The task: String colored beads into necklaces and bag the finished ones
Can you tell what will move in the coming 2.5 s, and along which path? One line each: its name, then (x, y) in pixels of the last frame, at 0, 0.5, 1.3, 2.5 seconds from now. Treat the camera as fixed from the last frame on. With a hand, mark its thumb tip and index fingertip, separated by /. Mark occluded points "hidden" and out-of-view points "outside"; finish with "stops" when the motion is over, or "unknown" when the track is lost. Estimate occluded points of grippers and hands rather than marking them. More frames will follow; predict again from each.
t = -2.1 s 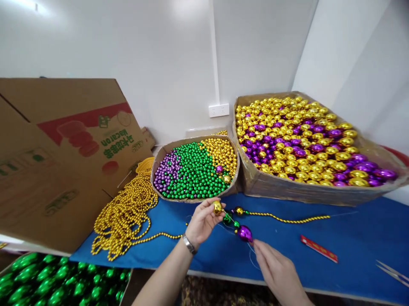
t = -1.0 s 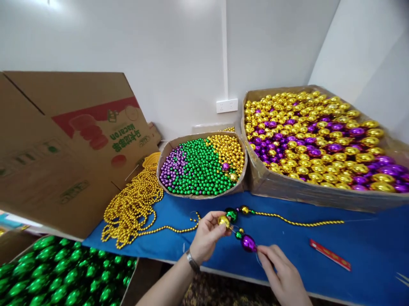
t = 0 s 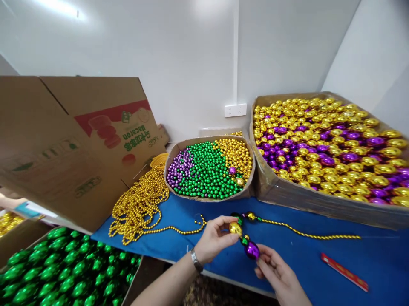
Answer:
long beading needle: (248, 245) (257, 243) (254, 244) (253, 251)
medium gold bead: (235, 229) (246, 225) (242, 227) (244, 241)
left hand: (240, 238)/(239, 221) (209, 195)/(211, 196) (212, 190)/(213, 185) (239, 230)/(239, 230)
right hand: (259, 257)/(254, 248) (270, 258)/(264, 243) (270, 260)/(263, 245) (263, 256)/(257, 247)

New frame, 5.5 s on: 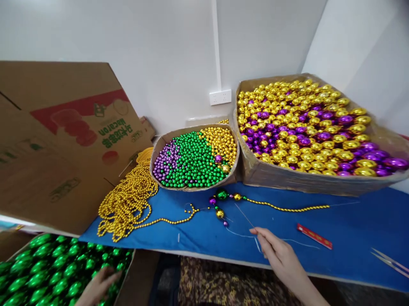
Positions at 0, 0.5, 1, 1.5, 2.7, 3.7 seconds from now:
long beading needle: (245, 217) (223, 230) (226, 231) (227, 232) (227, 239) (227, 242)
large green bead: hidden (199, 213) (205, 218) (201, 217) (210, 230) (210, 233)
left hand: (127, 259)/(123, 261) (193, 210)/(199, 203) (209, 228)/(204, 206) (201, 225)/(206, 211) (216, 242)/(210, 217) (218, 249)/(209, 218)
right hand: (257, 235)/(248, 231) (244, 251)/(235, 245) (247, 252)/(239, 243) (251, 253)/(240, 245) (240, 250)/(233, 244) (237, 250)/(230, 247)

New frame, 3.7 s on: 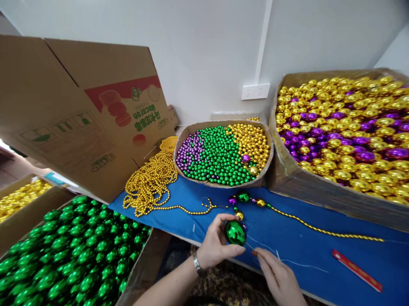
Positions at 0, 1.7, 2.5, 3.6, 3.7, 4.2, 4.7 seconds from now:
long beading needle: (249, 247) (263, 213) (254, 219) (270, 211) (269, 211) (265, 205) (254, 223)
large green bead: (235, 233) (275, 230) (268, 232) hidden hidden (287, 226) (287, 226)
small gold bead: hidden hidden (240, 199) hidden hidden hidden (294, 239)
medium purple bead: (245, 159) (245, 159) (245, 159) (245, 159) (245, 159) (247, 159) (232, 196)
left hand: (243, 252)/(234, 218) (266, 158)/(268, 159) (240, 194)/(241, 194) (274, 204)/(271, 206) (274, 187)/(274, 189) (251, 161)/(252, 156) (234, 191)/(234, 187)
right hand: (260, 258)/(251, 252) (288, 250)/(280, 244) (283, 253)/(273, 245) (276, 224)/(267, 213) (276, 220)/(266, 214) (278, 227)/(267, 220) (278, 249)/(267, 241)

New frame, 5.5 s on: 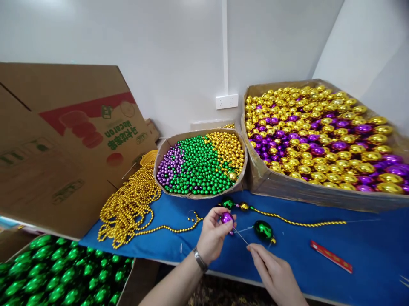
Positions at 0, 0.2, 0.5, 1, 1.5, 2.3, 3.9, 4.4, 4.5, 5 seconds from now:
long beading needle: (240, 236) (240, 235) (236, 223) (235, 221) (238, 221) (237, 217) (242, 233) stops
medium purple bead: (227, 219) (233, 225) (244, 234) (244, 232) (247, 231) (249, 230) (246, 239) stops
small green bead: hidden hidden hidden (221, 204) (233, 215) (240, 220) (240, 229) (239, 229) stops
medium gold bead: (233, 176) (233, 176) (233, 176) (233, 176) (233, 176) (221, 196) (232, 220) (230, 219) stops
left hand: (235, 225)/(228, 213) (235, 224)/(230, 209) (205, 186)/(209, 182) (218, 201)/(223, 198) (227, 198)/(233, 192) (218, 192)/(224, 188) (218, 206)/(220, 196) (176, 171)/(174, 167) (178, 171)/(176, 167) (194, 184)/(197, 181)
right hand: (255, 253)/(246, 247) (255, 250)/(246, 243) (257, 249)/(249, 242) (256, 248)/(248, 240) (259, 248)/(251, 239) (261, 247)/(253, 236) (253, 243)/(253, 231) unknown

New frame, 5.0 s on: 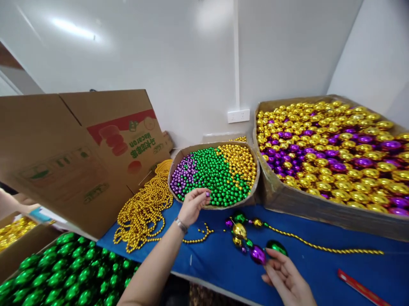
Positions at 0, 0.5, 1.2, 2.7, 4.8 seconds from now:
long beading needle: (252, 247) (250, 249) (250, 250) (398, 185) hidden
medium purple bead: (258, 255) (257, 258) (257, 259) (304, 266) (232, 238)
medium gold bead: (240, 231) (237, 234) (238, 236) (321, 263) hidden
small purple bead: (208, 194) (227, 216) (227, 220) (332, 259) (257, 262)
left hand: (206, 193)/(209, 191) (226, 214)/(228, 212) (225, 217)/(227, 215) (305, 292)/(299, 260) (257, 272)/(260, 249)
right hand: (269, 263)/(267, 251) (270, 266)/(266, 254) (269, 269)/(266, 256) (369, 239)/(344, 211) unknown

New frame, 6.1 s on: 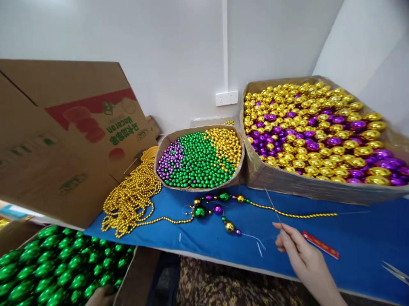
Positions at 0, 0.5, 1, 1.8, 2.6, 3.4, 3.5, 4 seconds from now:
long beading needle: (273, 206) (253, 212) (229, 222) (220, 235) (225, 233) (230, 238) (229, 239) hidden
large green bead: hidden hidden (128, 229) (197, 212) (202, 217) (212, 226) (214, 227) hidden
right hand: (282, 234)/(274, 225) (266, 238)/(257, 229) (245, 252)/(236, 241) (245, 262)/(233, 250) (251, 258)/(238, 244) (248, 254)/(236, 243) (245, 253)/(233, 243) unknown

